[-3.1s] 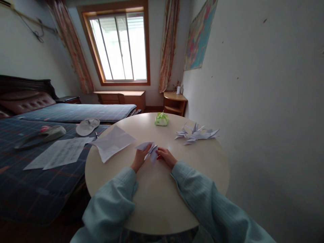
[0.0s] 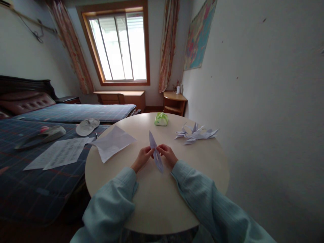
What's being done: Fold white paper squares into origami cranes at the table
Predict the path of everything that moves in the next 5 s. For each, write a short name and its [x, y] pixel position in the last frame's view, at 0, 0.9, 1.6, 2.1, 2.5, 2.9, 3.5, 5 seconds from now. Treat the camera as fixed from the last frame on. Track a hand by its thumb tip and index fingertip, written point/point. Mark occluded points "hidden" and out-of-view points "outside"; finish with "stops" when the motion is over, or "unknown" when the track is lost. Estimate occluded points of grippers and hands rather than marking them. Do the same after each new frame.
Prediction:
white origami paper: [155, 152] [156, 146] [156, 147] [158, 151] [157, 148] [157, 148] [157, 145] [158, 138]
left hand: [156, 149]/[156, 153] [155, 148]/[152, 142] [153, 148]/[152, 149] [155, 149]/[154, 149] [154, 148]/[153, 149] [154, 148]/[153, 148] [155, 148]/[153, 150] [158, 151]/[153, 151]
right hand: [156, 148]/[157, 150] [159, 146]/[162, 146] [160, 146]/[163, 146] [160, 145]/[159, 145] [157, 149]/[157, 147] [160, 145]/[160, 147] stops

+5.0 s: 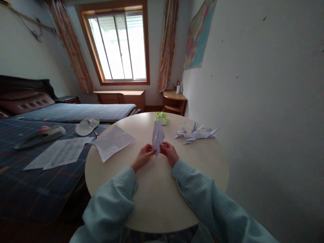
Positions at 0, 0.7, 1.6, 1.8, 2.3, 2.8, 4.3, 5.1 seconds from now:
white origami paper: [158, 137] [153, 143] [154, 145] [155, 148] [155, 149] [154, 144] [156, 152] [155, 147]
left hand: [157, 151]/[153, 150] [151, 144]/[147, 146] [153, 145]/[150, 144] [155, 147]/[153, 144] [157, 148]/[156, 146] [152, 144]/[152, 150] [152, 146]/[149, 153] [149, 144]/[149, 143]

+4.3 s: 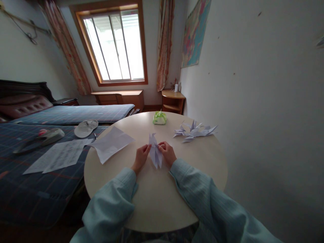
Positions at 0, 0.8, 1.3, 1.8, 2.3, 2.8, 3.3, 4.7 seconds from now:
left hand: [151, 145]/[148, 153] [148, 143]/[148, 143] [151, 145]/[152, 143] [153, 146]/[155, 142] [148, 144]/[153, 146] [150, 145]/[150, 145] [152, 148]/[150, 144] [150, 149]/[148, 148]
right hand: [158, 146]/[159, 146] [161, 145]/[163, 143] [157, 148]/[159, 146] [156, 148]/[159, 146] [158, 146]/[160, 144] [161, 142]/[162, 140] [160, 144]/[161, 143] unknown

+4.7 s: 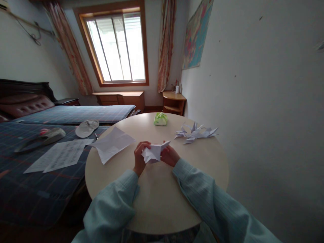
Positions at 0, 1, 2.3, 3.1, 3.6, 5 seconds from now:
white origami paper: [154, 152] [151, 145] [152, 147] [149, 144] [149, 144] [145, 143]
left hand: [152, 150]/[150, 148] [154, 147]/[152, 143] [148, 144]/[149, 144] [142, 143]/[143, 141] [142, 142]/[142, 140] [145, 141]/[143, 138]

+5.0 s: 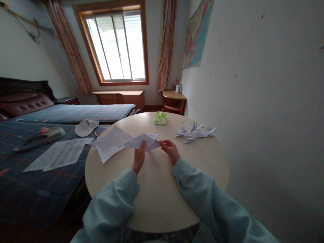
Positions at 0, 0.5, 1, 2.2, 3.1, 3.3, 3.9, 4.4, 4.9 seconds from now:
white origami paper: [145, 142] [148, 140] [151, 139] [154, 145] [154, 145] [154, 145] [155, 149] stops
left hand: [144, 140]/[143, 137] [141, 139]/[138, 136] [144, 141]/[142, 137] [147, 142]/[148, 143] [147, 142]/[145, 139] [146, 143]/[145, 141] [146, 147]/[147, 143] [146, 149]/[147, 142] [149, 148]/[148, 144]
right hand: [160, 144]/[162, 144] [162, 144]/[165, 144] [165, 143]/[167, 142] [167, 137]/[161, 141] [165, 140]/[165, 137] [172, 136]/[166, 136] [177, 134]/[167, 137] [169, 143]/[168, 139] [169, 142]/[170, 138]

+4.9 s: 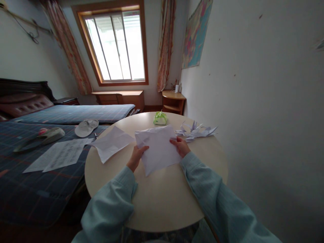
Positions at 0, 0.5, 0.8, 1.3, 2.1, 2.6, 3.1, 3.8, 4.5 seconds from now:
white origami paper: [157, 148] [157, 153] [157, 154] [160, 157] [121, 130] [116, 135] [111, 140] stops
white paper crane: [190, 136] [190, 136] [190, 136] [190, 136] [190, 136] [190, 136] [190, 136] [190, 136] [160, 149]
left hand: [149, 147]/[149, 144] [139, 139]/[138, 140] [135, 138]/[137, 137] [142, 140]/[144, 143] [106, 145]/[107, 144] unknown
right hand: [170, 141]/[171, 138] [167, 145]/[168, 143] [167, 146]/[167, 143] [169, 139]/[169, 139] [175, 138]/[172, 138] [175, 138]/[172, 138] [172, 140]/[171, 140] [176, 139]/[181, 133] [169, 140]/[166, 144]

